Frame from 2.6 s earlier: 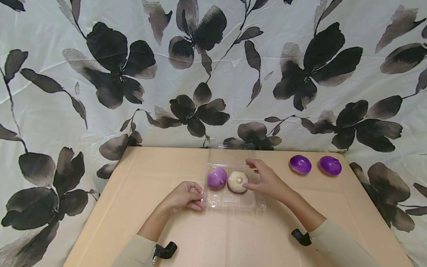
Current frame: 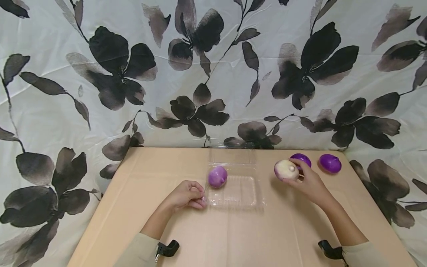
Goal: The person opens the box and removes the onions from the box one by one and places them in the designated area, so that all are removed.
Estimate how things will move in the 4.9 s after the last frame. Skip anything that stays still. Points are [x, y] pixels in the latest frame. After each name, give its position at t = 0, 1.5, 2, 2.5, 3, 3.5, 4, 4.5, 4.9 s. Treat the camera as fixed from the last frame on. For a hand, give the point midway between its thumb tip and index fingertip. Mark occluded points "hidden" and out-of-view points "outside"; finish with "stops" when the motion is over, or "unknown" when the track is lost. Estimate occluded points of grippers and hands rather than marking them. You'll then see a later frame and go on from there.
white onion: [286, 171] [340, 190] stops
right hand: [287, 170] [343, 187] [341, 191] [342, 190] [343, 180] [297, 166] [251, 162] [228, 172] [221, 177]

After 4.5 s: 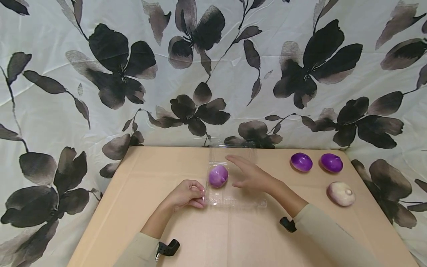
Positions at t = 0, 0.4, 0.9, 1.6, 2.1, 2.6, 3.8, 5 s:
light purple onion: [218, 176] [218, 176] [218, 181] [220, 188] [225, 185] [235, 179] [299, 183] [306, 190]
right hand: [228, 172] [221, 177] [220, 182] [219, 188] [223, 186] [234, 179] [300, 183] [307, 190]

